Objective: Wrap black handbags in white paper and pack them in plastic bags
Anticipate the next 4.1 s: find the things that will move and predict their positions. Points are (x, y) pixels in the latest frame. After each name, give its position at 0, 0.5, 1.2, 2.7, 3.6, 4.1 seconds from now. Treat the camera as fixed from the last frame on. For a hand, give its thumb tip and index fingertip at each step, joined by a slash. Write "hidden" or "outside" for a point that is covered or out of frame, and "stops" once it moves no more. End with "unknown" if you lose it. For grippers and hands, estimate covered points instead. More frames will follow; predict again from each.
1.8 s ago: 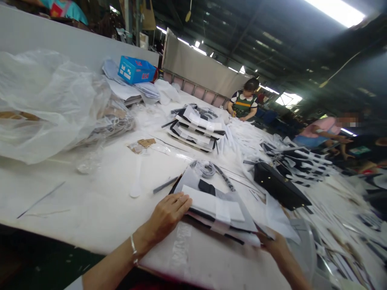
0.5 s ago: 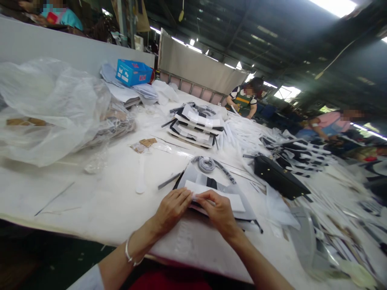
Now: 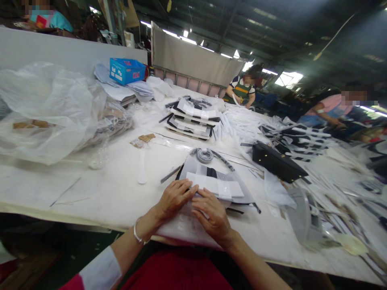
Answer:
black handbag wrapped in white paper: (212, 184) (212, 182) (218, 191) (220, 193) (218, 191) (220, 190)
left hand: (188, 193)/(196, 187) (185, 189)/(195, 185) (196, 205)/(203, 199) (200, 208)/(205, 201) (200, 196)/(200, 200) (206, 214)/(213, 207)
right hand: (196, 210)/(192, 207) (186, 233)/(182, 230) (215, 234)/(211, 240) (205, 235)/(203, 243) (204, 193)/(203, 196) (204, 194)/(203, 197)

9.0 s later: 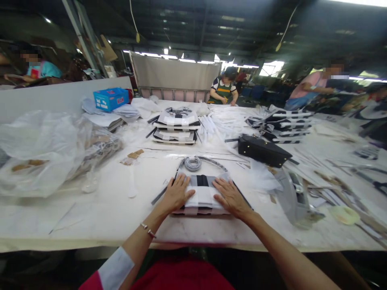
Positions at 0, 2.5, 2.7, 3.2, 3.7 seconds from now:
black handbag wrapped in white paper: (201, 192) hidden (218, 132) (188, 96) (174, 105)
left hand: (191, 190)/(189, 178) (170, 163)/(178, 171) (170, 163)/(177, 170) (176, 163)/(181, 170) (185, 167)/(185, 172)

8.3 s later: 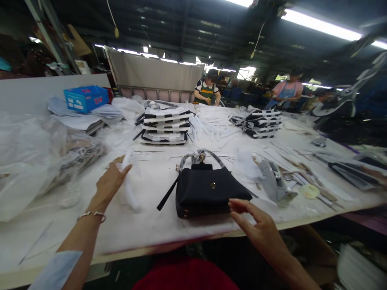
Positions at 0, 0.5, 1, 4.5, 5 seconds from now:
black handbag with gold clasp: (209, 191) (207, 191) (202, 195) (201, 191) (201, 191)
right hand: (231, 216)/(228, 202) (225, 210)/(213, 201) (217, 214)/(209, 196) outside outside

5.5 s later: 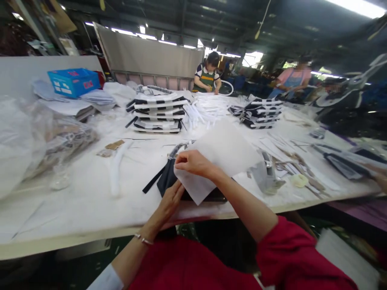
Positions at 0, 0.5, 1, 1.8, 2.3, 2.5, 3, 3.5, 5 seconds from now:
black handbag with gold clasp: (181, 179) (181, 179) (181, 179) (181, 179) (194, 180) stops
white wrapping paper sheet: (216, 157) (200, 169) (195, 176) (193, 173) (194, 174) (196, 175) (195, 176) stops
left hand: (185, 186)/(190, 178) (181, 168)/(182, 167) (175, 166)/(179, 166) (191, 202)/(199, 191) (193, 200)/(197, 184) (195, 202)/(198, 188) (193, 203)/(196, 188) (194, 205)/(202, 192) (193, 184)/(199, 177)
right hand: (177, 168)/(177, 169) (175, 163)/(175, 161) (208, 199)/(196, 179) (194, 191)/(191, 180) (193, 206)/(194, 182) (198, 207)/(196, 183) (196, 207)/(197, 184) (201, 206)/(197, 189) (195, 179)/(192, 168)

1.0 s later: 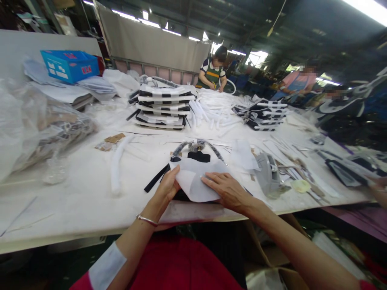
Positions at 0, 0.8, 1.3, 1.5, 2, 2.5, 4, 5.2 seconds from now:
black handbag with gold clasp: (197, 179) (197, 179) (199, 181) (201, 182) stops
left hand: (181, 165)/(184, 165) (198, 205)/(206, 193) (199, 202)/(203, 186) (201, 205)/(204, 190) (197, 205)/(202, 189) (199, 207)/(207, 194) (198, 185)/(203, 178) (209, 195)/(207, 177)
right hand: (214, 201)/(202, 180) (200, 193)/(197, 180) (198, 208)/(200, 183) (203, 209)/(202, 185) (201, 209)/(202, 185) (206, 208)/(203, 190) (203, 182)/(200, 169) (200, 156)/(199, 152)

